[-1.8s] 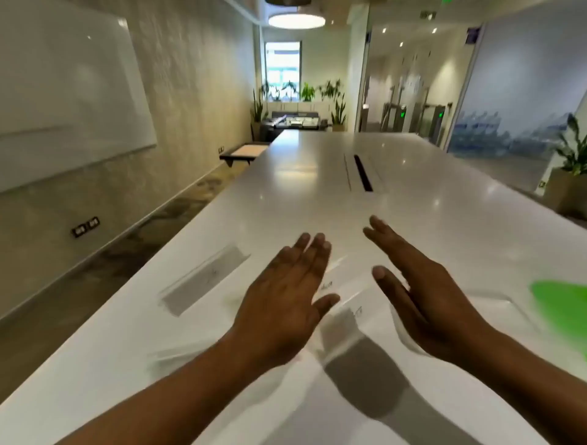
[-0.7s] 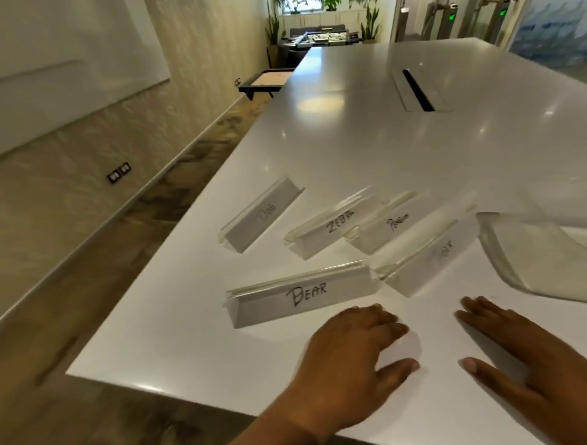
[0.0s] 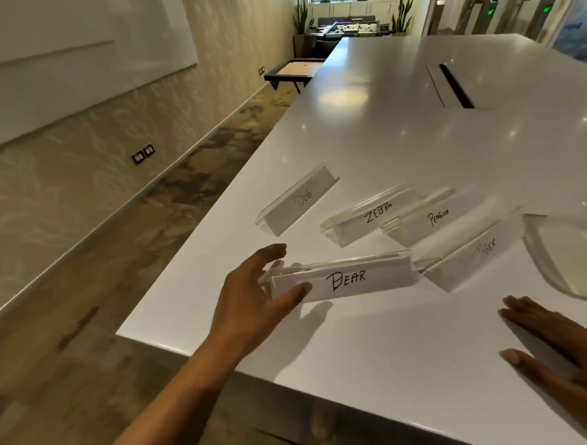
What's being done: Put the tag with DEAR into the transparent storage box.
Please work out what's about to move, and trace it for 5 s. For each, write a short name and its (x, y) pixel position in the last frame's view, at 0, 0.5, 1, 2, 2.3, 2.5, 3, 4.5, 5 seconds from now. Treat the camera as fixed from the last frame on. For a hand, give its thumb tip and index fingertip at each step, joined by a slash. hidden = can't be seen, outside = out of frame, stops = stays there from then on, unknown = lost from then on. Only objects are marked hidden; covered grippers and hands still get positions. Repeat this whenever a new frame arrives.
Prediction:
clear name tag marked DEAR: (343, 277) (342, 277) (385, 271) outside outside outside outside outside outside

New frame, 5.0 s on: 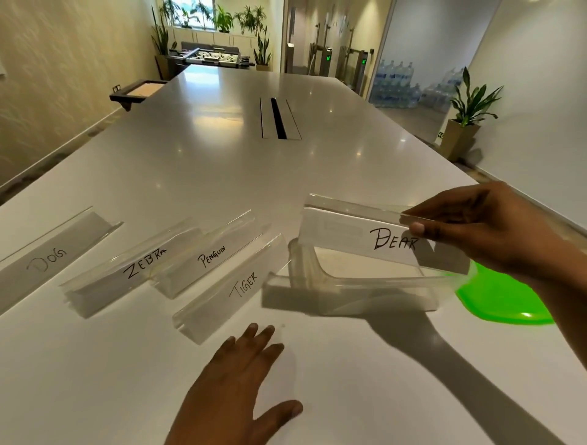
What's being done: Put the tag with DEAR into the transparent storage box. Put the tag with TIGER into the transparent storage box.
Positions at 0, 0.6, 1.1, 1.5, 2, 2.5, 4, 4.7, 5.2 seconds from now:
clear name tag marked DEAR: (383, 237) (387, 239) (375, 246) (371, 253) (367, 257) (367, 258) (371, 261) stops
left hand: (308, 393)/(292, 351) (301, 408)/(292, 330) (301, 371)/(278, 384) (299, 371)/(270, 381) (302, 380)/(275, 370) (300, 372)/(272, 377) (255, 416)/(249, 341) (256, 408)/(248, 349) (218, 308)/(196, 270)
right hand: (415, 230)/(404, 217) (403, 230)/(402, 222) (389, 240)/(389, 233) (383, 247)/(381, 239) (382, 250)/(380, 243) (381, 251)/(379, 241) (284, 383)/(283, 338) (289, 392)/(285, 348) (290, 402)/(286, 354)

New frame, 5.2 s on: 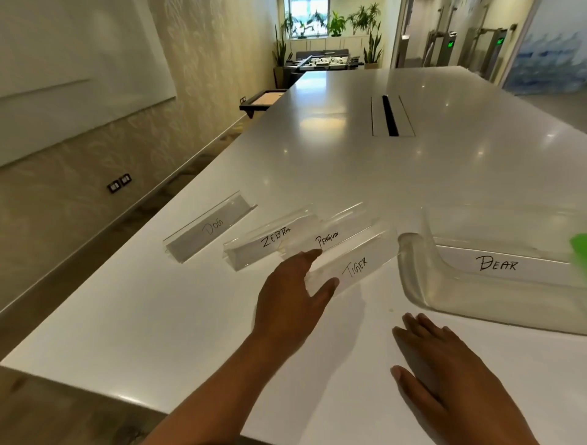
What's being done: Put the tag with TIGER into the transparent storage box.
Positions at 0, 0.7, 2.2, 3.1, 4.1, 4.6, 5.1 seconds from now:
clear name tag marked TIGER: (350, 267) (349, 266) (325, 263) (364, 252) (369, 226) (361, 225) (379, 247)
left hand: (337, 279)/(320, 246) (338, 278)/(327, 251) (274, 267)/(287, 247) (289, 265)/(293, 213) (292, 248)/(286, 189) (287, 249)/(282, 188) (305, 265)/(299, 203)
right hand: (397, 377)/(393, 335) (391, 376)/(390, 334) (409, 323)/(422, 263) (449, 284)/(441, 255) (457, 255)/(457, 229) (537, 197)/(533, 168) (418, 232)/(392, 206)

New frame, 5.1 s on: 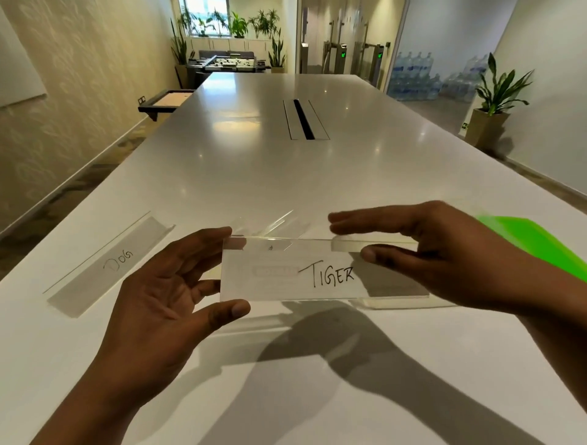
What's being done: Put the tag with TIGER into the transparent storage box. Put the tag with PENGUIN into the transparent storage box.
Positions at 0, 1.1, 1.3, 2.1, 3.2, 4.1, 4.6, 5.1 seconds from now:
clear name tag marked TIGER: (326, 271) (407, 217) (419, 218) (428, 254) (427, 280) stops
left hand: (248, 313)/(230, 231) (301, 330)/(288, 289) (306, 347)/(296, 309) (304, 345)/(297, 311) (304, 347)/(297, 310) (307, 347)/(298, 310) (303, 348)/(294, 304) (291, 342)/(286, 301)
right hand: (362, 248)/(331, 223) (432, 212)/(413, 192) (433, 211)/(423, 199) (438, 250)/(426, 238) (438, 272)/(428, 262) (326, 318)/(323, 300) (305, 335)/(305, 291) (307, 338)/(304, 294)

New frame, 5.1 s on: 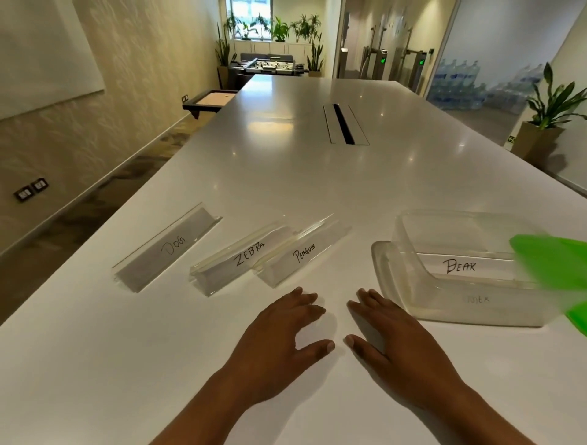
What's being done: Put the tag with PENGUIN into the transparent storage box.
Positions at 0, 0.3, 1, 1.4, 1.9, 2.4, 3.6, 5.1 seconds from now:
clear name tag marked PENGUIN: (302, 251) (302, 251) (302, 250) (303, 250) (301, 276) (312, 310) (367, 274) (374, 282)
left hand: (334, 339)/(328, 299) (294, 270)/(289, 245) (289, 254)/(284, 234) (287, 253)/(285, 234) (274, 281)/(276, 259) (268, 318)/(280, 285) (308, 323)/(295, 246) (320, 328)/(304, 245)
right hand: (349, 337)/(346, 295) (344, 339)/(342, 297) (344, 338)/(342, 296) (344, 337)/(343, 294) (345, 340)/(345, 299) (363, 345)/(372, 279) (453, 298)/(449, 264) (495, 268)/(496, 206)

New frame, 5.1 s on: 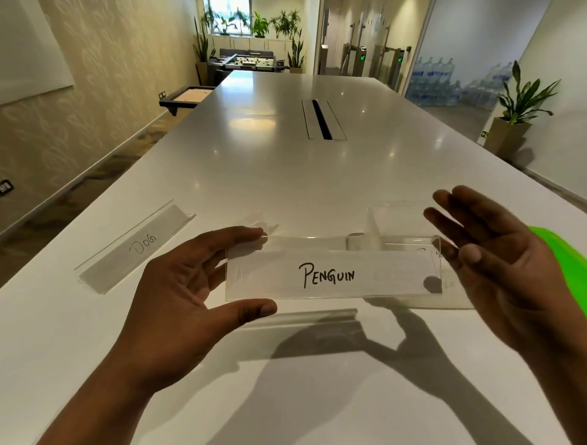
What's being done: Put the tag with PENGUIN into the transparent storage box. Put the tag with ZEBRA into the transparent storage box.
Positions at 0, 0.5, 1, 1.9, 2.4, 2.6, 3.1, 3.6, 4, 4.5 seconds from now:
clear name tag marked PENGUIN: (334, 270) (368, 307) (387, 301) (450, 233) (428, 248) (424, 251) (425, 253) (429, 250) stops
left hand: (282, 317)/(264, 235) (316, 346)/(310, 262) (337, 341)/(312, 231) (289, 325)/(276, 275) (291, 321)/(272, 274) (289, 323)/(272, 270) (291, 323)/(272, 273) (290, 325)/(276, 283) stops
right hand: (452, 252)/(453, 193) (394, 302)/(373, 269) (408, 290)/(392, 267) (460, 234)/(459, 221) (436, 245)/(431, 234) (430, 248)/(427, 238) (427, 248)/(425, 234) (416, 206)/(410, 199) (331, 312)/(326, 280) (321, 321)/(322, 281)

